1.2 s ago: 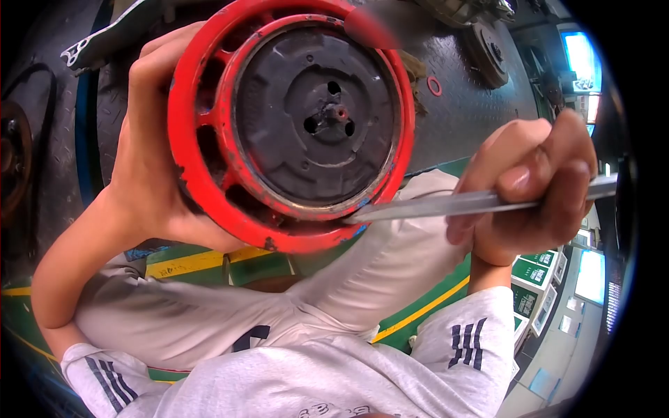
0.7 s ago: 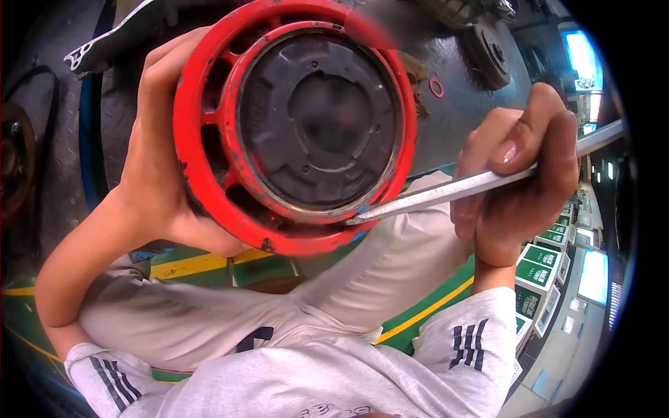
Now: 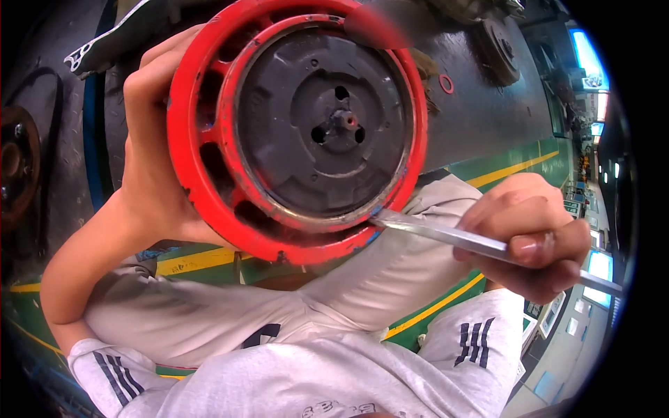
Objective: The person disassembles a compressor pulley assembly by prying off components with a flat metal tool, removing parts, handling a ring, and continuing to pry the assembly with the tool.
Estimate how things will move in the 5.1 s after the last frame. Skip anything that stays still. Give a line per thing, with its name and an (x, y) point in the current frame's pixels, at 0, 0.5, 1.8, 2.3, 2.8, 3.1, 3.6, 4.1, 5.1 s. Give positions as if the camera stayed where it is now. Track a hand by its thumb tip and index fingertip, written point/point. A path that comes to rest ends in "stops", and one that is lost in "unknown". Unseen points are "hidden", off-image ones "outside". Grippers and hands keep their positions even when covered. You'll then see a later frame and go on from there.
flat metal pry tool: (500, 249) (502, 211) (540, 174) (535, 168) (501, 300) (527, 259) (532, 204) (532, 264) (515, 240)
left hand: (264, 194)/(228, 39) (247, 185)/(195, 46) (276, 213)/(204, 39) (284, 210)/(227, 26) (278, 225)/(199, 38) (277, 221)/(211, 45) unknown
right hand: (568, 296)/(521, 248) (601, 164)/(546, 183) unknown

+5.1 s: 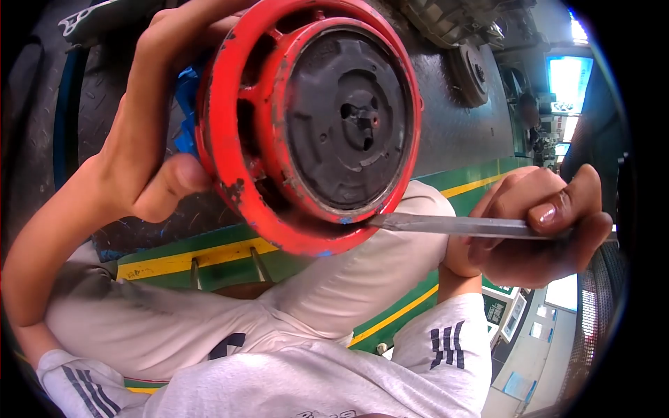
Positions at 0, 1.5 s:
left hand: (208, 184)/(203, 1) (245, 217)/(276, 25)
right hand: (608, 227)/(550, 223) (575, 234)/(526, 217)

